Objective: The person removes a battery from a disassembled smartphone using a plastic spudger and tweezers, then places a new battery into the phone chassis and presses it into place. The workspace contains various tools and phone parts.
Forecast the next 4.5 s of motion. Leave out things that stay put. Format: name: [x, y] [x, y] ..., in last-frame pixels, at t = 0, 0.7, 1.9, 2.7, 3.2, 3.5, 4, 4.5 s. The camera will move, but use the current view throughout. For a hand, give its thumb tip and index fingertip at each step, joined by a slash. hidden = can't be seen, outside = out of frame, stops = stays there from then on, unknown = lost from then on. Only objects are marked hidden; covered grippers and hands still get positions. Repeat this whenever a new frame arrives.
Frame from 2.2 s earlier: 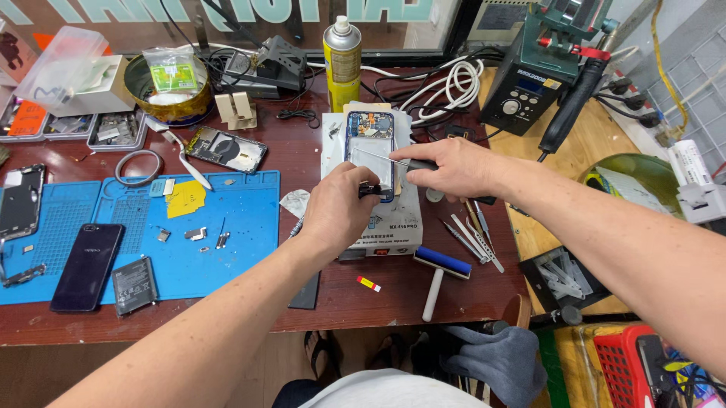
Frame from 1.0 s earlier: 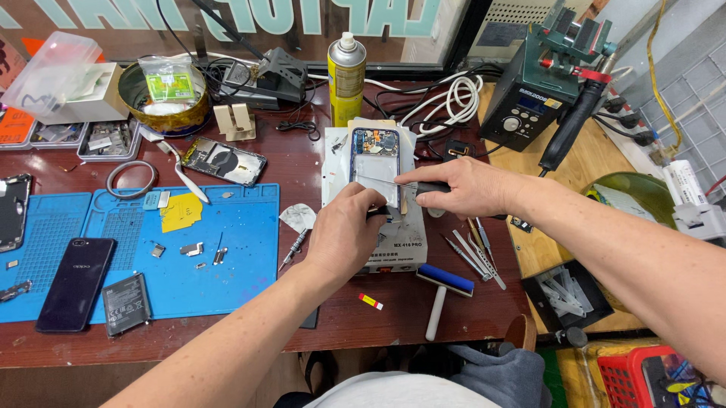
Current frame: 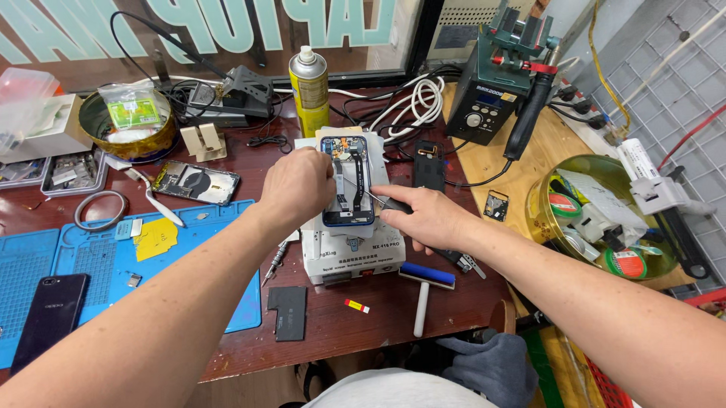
black electric rotary tool with metal tip: [420, 224] [421, 225] [423, 267] [414, 257] [409, 264] stops
left hand: [325, 185]/[325, 179] [313, 184]/[311, 195] [332, 221]/[316, 188] [335, 220]/[319, 187] [335, 220]/[318, 186] [335, 222]/[319, 185] [336, 222]/[318, 183] [333, 224]/[303, 176]
right hand: [383, 217]/[372, 191] [377, 216]/[373, 190] [382, 246]/[366, 221] [374, 241]/[355, 220] [372, 244]/[353, 221] [365, 244]/[353, 220] stops

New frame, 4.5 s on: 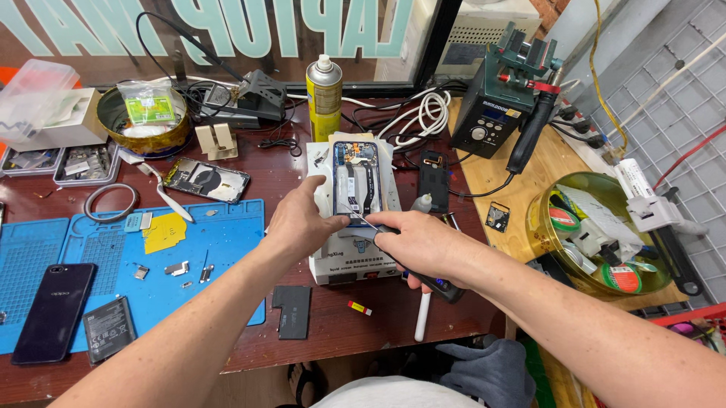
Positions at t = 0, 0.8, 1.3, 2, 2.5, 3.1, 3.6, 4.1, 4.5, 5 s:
black electric rotary tool with metal tip: [422, 269] [384, 278] [363, 285] [373, 289] [364, 287] [363, 284] [360, 281] [360, 277] [361, 276] [363, 270]
left hand: [345, 224]/[317, 178] [343, 223]/[312, 158] [338, 224]/[328, 167] stops
right hand: [377, 238]/[364, 222] [346, 237]/[347, 214] [339, 245]/[345, 219] [342, 247]/[348, 223] [341, 248]/[346, 223] [342, 243]/[351, 219] [338, 239]/[346, 215] [339, 237]/[348, 214] [341, 234]/[347, 211] [342, 227]/[346, 208]

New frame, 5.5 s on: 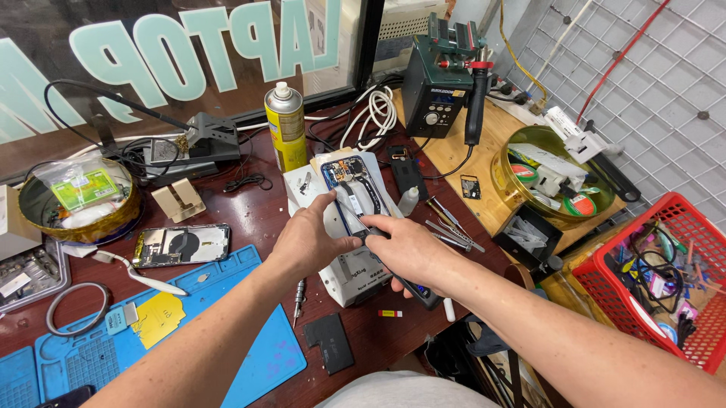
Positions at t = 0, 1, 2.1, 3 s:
black electric rotary tool with metal tip: [404, 272] [438, 283] [408, 265] [408, 258]
right hand: [374, 242]/[362, 221] [394, 259]/[381, 239] [372, 238]/[366, 218] [374, 235]/[367, 214]

